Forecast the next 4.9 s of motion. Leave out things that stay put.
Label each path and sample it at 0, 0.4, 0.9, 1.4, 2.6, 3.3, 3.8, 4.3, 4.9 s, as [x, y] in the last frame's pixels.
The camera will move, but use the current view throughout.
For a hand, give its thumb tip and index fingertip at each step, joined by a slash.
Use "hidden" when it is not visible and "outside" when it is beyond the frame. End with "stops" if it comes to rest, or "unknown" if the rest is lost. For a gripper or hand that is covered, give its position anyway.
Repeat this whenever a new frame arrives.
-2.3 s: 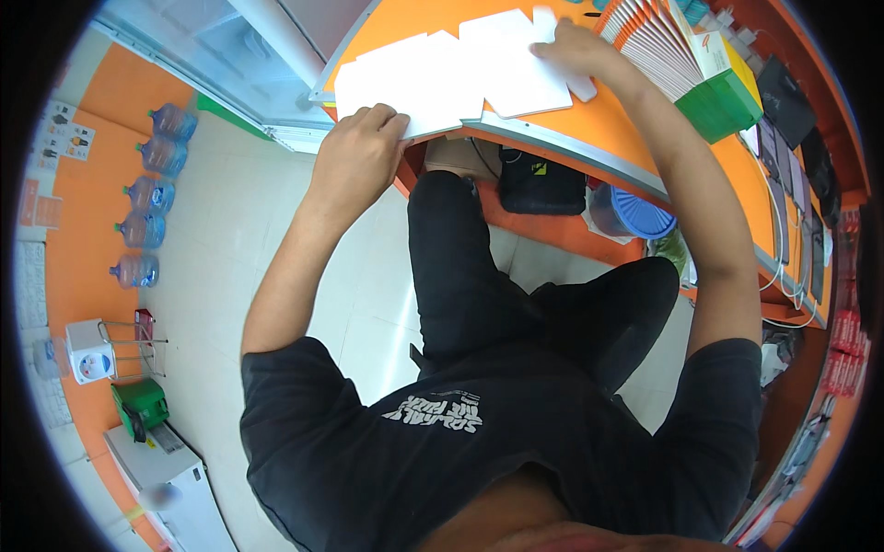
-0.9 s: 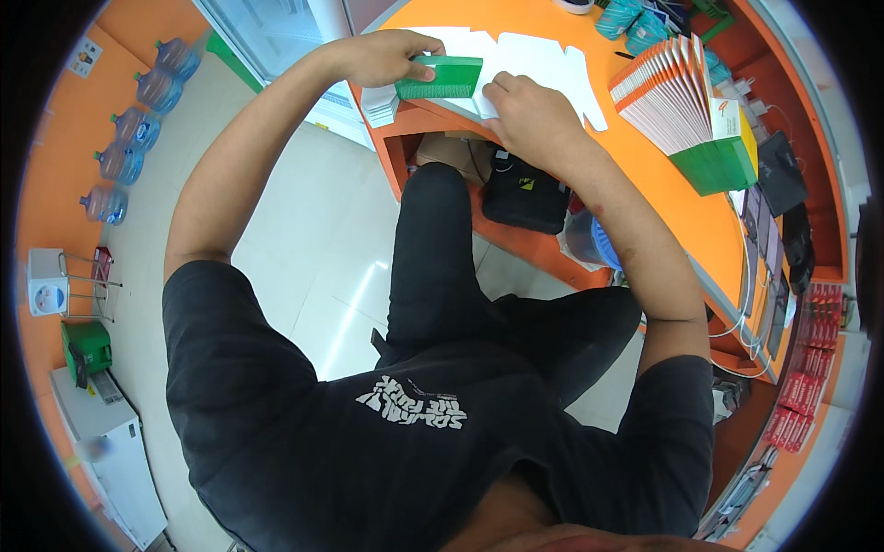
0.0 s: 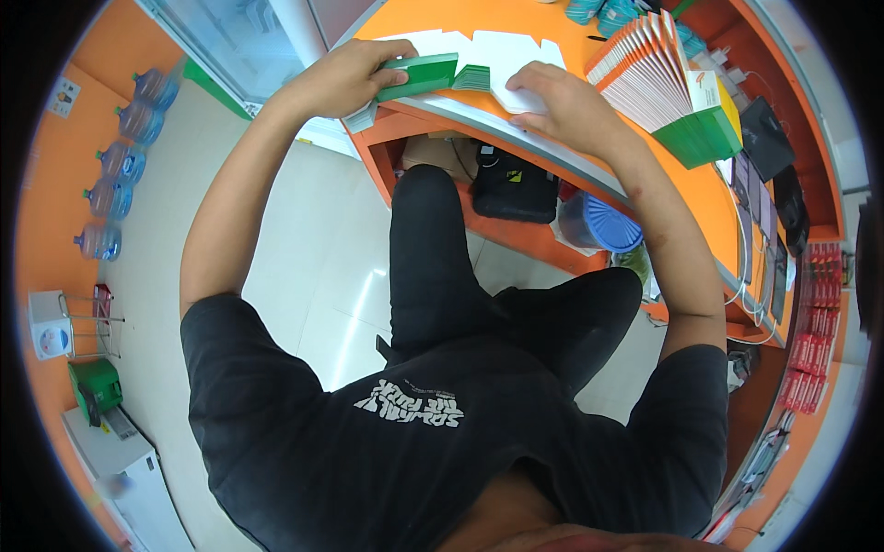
stack of flat cardboard box blanks: [467, 66] [465, 70] [466, 72] [449, 65] [441, 72] [436, 71] [418, 49] [502, 25] [468, 24]
left hand: [402, 73]/[409, 63] [394, 95]/[407, 83] [402, 99]/[413, 88] [372, 82]/[379, 76] [334, 129]/[328, 115] [323, 78]/[304, 89] [323, 77]/[315, 65] [453, 225]/[444, 200] [367, 30]/[350, 12]
right hand: [514, 119]/[514, 88] [505, 97]/[507, 88] [503, 94]/[522, 73] [565, 126]/[565, 102] [545, 105]/[560, 96] [548, 105]/[547, 83] [574, 123]/[583, 106] [558, 48]/[566, 25] [524, 8]/outside

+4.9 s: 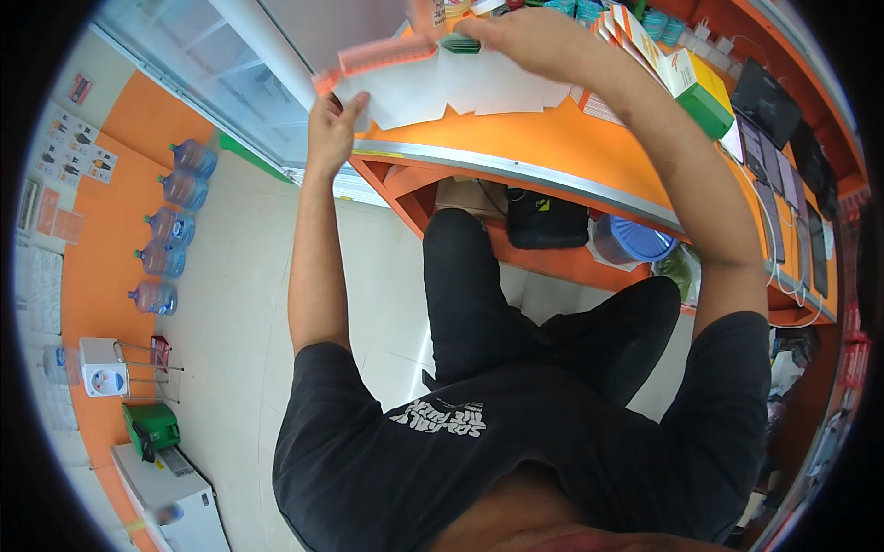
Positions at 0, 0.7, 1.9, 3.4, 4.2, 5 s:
stack of flat cardboard box blanks: [449, 76] [433, 85] [459, 118] [445, 116] [460, 121] [448, 110]
left hand: [367, 99]/[351, 84] [340, 110]/[331, 97] [460, 152]/[449, 146] [461, 159]/[456, 124] [484, 136]/[468, 119] [486, 142]/[482, 137]
right hand: [488, 50]/[468, 20] [513, 66]/[530, 45] [520, 101]/[535, 94] [509, 149]/[512, 142] [505, 132]/[518, 104] [543, 146]/[550, 136]

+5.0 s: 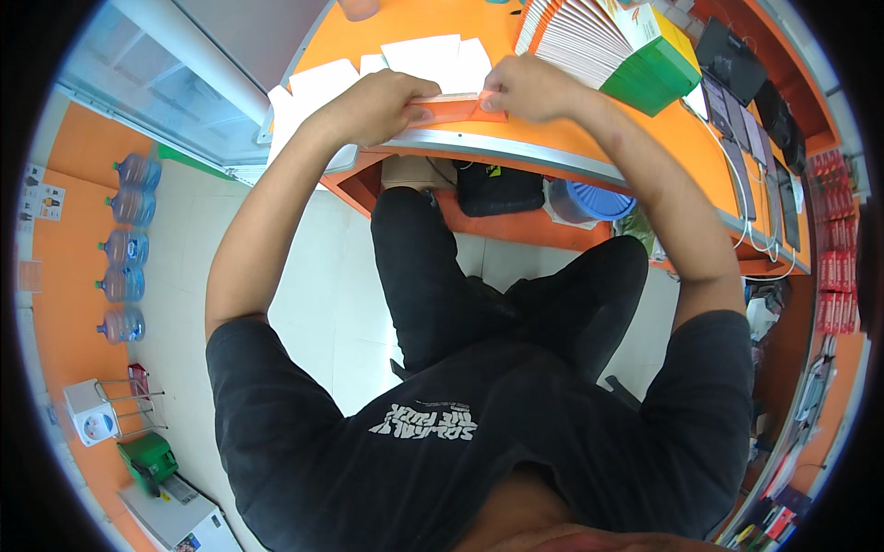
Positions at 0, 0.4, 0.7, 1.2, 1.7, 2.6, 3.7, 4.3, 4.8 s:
stack of flat cardboard box blanks: [380, 83] [373, 89] [391, 87] [381, 102] [376, 90] [369, 84] [371, 114] [412, 89] [393, 96]
left hand: [424, 113]/[420, 108] [412, 118]/[420, 102] [374, 130]/[394, 122] [408, 194]/[389, 158] [425, 154]/[400, 158] [407, 136]/[387, 126] [269, 159]/[267, 147] [370, 112]/[361, 81] [387, 123]/[383, 91]
right hand: [489, 111]/[497, 100] [491, 121]/[492, 69] [504, 127]/[484, 97] [474, 146]/[449, 129] [455, 136]/[451, 127] [427, 127]/[421, 117] [489, 50]/[481, 56] [506, 56]/[509, 49] [434, 36]/[445, 46]

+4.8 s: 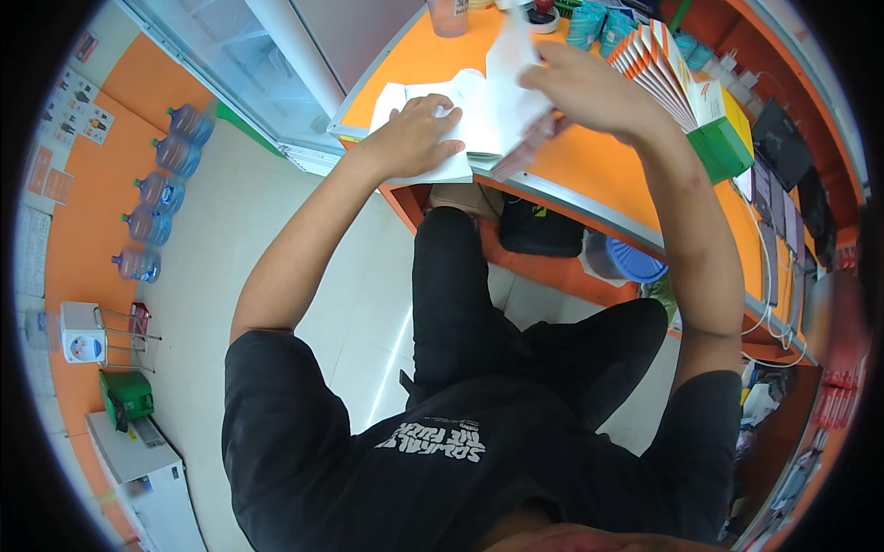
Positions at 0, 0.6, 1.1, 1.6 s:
stack of flat cardboard box blanks: [470, 121] [461, 100] [480, 119] [482, 123]
left hand: [457, 145]/[458, 113] [427, 96]/[428, 82] [453, 146]/[453, 111] [456, 144]/[457, 111]
right hand: [523, 76]/[529, 86] [374, 138]/[372, 120] [528, 70]/[519, 80] [531, 70]/[530, 77]

